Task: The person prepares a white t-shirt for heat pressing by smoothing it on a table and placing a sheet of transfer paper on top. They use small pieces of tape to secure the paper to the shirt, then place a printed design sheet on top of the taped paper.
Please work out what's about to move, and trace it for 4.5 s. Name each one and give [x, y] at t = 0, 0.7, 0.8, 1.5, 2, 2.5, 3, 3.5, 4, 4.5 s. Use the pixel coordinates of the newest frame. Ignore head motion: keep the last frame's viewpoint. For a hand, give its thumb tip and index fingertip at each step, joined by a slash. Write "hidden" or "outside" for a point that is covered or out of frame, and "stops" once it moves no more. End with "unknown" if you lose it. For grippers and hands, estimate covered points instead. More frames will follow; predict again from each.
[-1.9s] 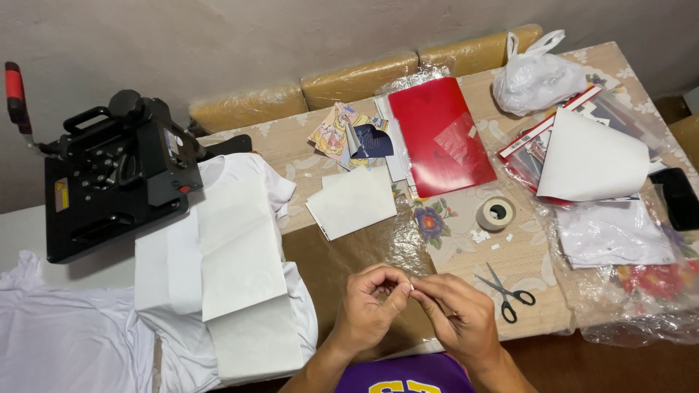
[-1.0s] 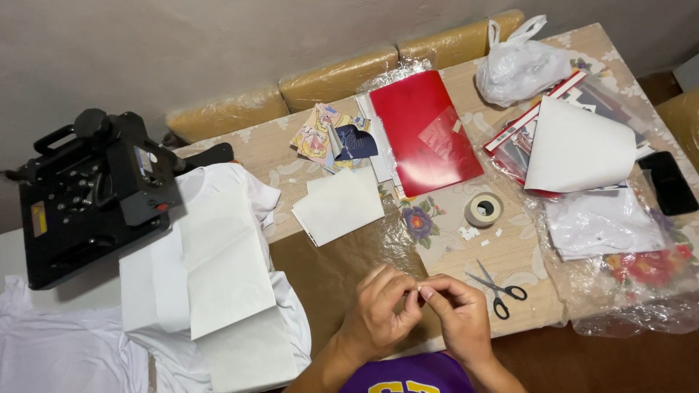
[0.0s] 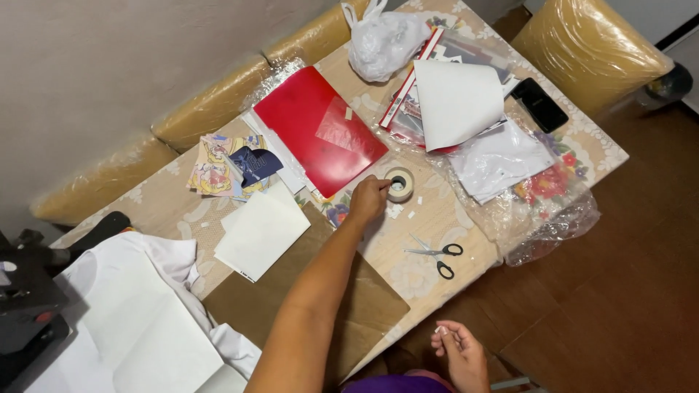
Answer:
small piece of white tape: [439, 330] [300, 381] outside outside outside [142, 387] [140, 391] [144, 383] [141, 383] [128, 389]
left hand: [387, 187]/[392, 181] [291, 385]/[299, 374] outside outside outside [155, 382]/[153, 381] [153, 388]/[153, 388] [157, 380]/[156, 380] [151, 383]/[149, 384] [131, 392]/outside
right hand: [444, 330]/[436, 325] [315, 373]/[308, 368] outside outside outside/[134, 375] [134, 379]/[119, 354] [127, 391]/[122, 353] [125, 387]/[117, 358] stops

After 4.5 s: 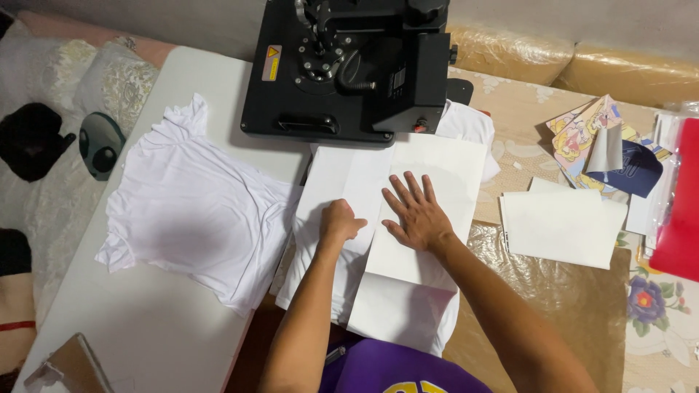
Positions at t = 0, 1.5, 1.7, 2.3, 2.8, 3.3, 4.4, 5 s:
small piece of white tape: hidden hidden hidden hidden [688, 340] [697, 346] outside outside
left hand: [366, 222]/[352, 218] [392, 276]/[382, 262] [423, 300]/[414, 287] [567, 368]/[564, 357] [582, 382]/[573, 374] [590, 389]/[579, 382] outside outside
right hand: [382, 221]/[382, 192] [471, 370]/[507, 350] [534, 384]/[574, 372] outside [683, 350]/[689, 336] outside/[697, 347] outside outside

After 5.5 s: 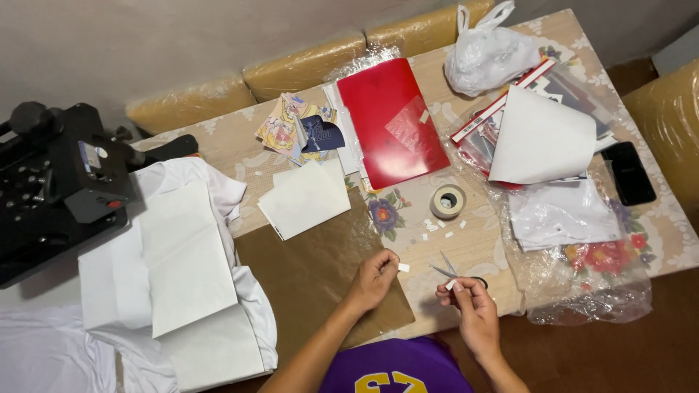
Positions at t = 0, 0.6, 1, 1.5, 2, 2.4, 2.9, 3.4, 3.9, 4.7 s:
small piece of white tape: [404, 267] [418, 261] [415, 265] [419, 267] [436, 272] [467, 288] [478, 298] [414, 285] [303, 283] [237, 349]
left hand: [397, 261]/[395, 273] [415, 266]/[409, 267] [415, 272]/[411, 259] [415, 273]/[416, 260] [434, 280]/[435, 269] [442, 244]/[444, 244] [426, 207]/[442, 191] [409, 284]/[410, 278] [299, 282]/[288, 273] [242, 348]/[240, 345]
right hand: [457, 286]/[449, 284] [435, 276]/[423, 266] [436, 285]/[424, 269] [439, 290]/[430, 267] [449, 292]/[440, 276] [481, 306]/[470, 291] [487, 319]/[481, 300] [428, 297]/[415, 287] [352, 305]/[349, 301] [235, 357]/[234, 349]

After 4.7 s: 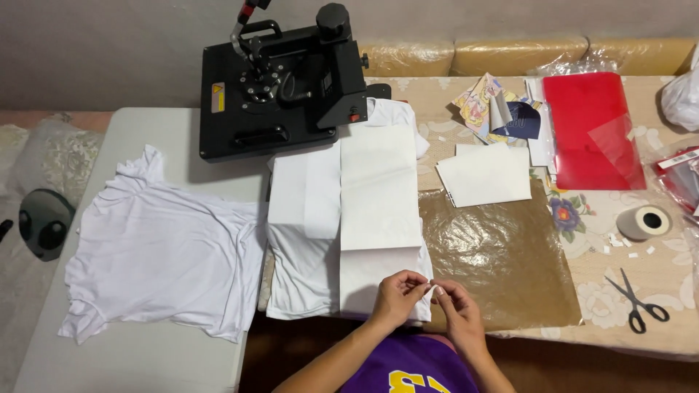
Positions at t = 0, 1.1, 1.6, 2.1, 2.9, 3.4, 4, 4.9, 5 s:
small piece of white tape: [430, 285] [336, 280] [341, 268] [348, 266] [346, 265] [344, 263] [344, 264] hidden hidden
left hand: [429, 286]/[427, 284] [336, 284]/[336, 278] [343, 269]/[342, 269] [348, 264]/[347, 265] [347, 267]/[344, 267] [345, 267]/[342, 267] [344, 267]/[340, 267] [336, 284]/[332, 282] [340, 288]/[338, 286]
right hand: [438, 291]/[430, 284] [367, 284]/[366, 282] [361, 287]/[358, 255] [357, 286]/[357, 255] [355, 288]/[354, 258] [354, 290]/[354, 258] [355, 288]/[355, 256] [364, 290]/[367, 263] [376, 293]/[381, 271]

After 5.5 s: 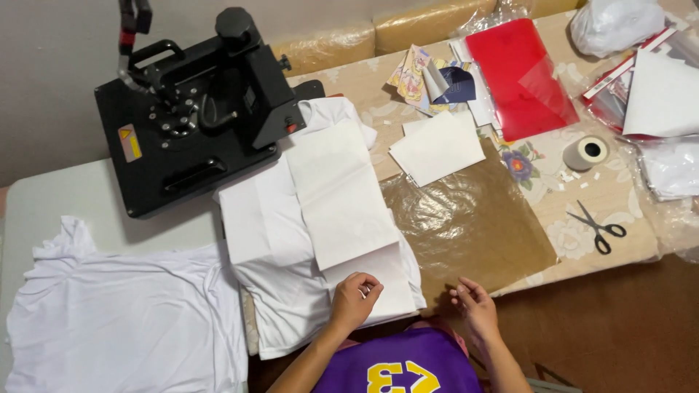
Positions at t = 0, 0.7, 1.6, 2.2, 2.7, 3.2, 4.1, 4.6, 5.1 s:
folded printed design sheet: [438, 147] [442, 149] [462, 182] [339, 310] outside [297, 343] [290, 268] [285, 265] [294, 273]
left hand: [380, 286]/[377, 288] [435, 162]/[407, 170] [429, 206]/[431, 205] [268, 300]/[254, 298] [182, 377]/[175, 354] outside [305, 388]/outside [257, 273]/[225, 268] [271, 228]/[250, 218]
right hand: [458, 287]/[460, 278] [525, 296]/[518, 291] [526, 240]/[515, 235] [477, 368]/[441, 350] [383, 376]/[368, 373] [464, 291]/[446, 289] [254, 180]/[262, 180] [244, 218]/[245, 217] [283, 245]/[284, 241]

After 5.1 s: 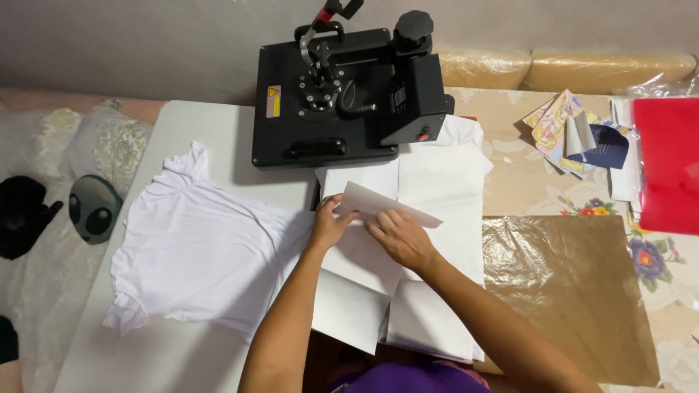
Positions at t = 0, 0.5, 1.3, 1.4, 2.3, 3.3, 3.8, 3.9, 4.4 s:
folded printed design sheet: [366, 262] [357, 252] [354, 242] [354, 242] [348, 242] [354, 246] stops
left hand: [359, 212]/[343, 196] [334, 209]/[334, 212] [333, 187]/[333, 186] [332, 186]/[331, 185] [325, 179]/[326, 180] [330, 177]/[331, 179] [335, 179]/[325, 181] stops
right hand: [372, 233]/[374, 230] [388, 238]/[409, 228] [393, 229]/[408, 214] [391, 230]/[404, 216] [388, 231]/[393, 238] [386, 275]/[389, 289] [390, 273]/[394, 289] [391, 273]/[395, 289] [386, 224]/[392, 209]

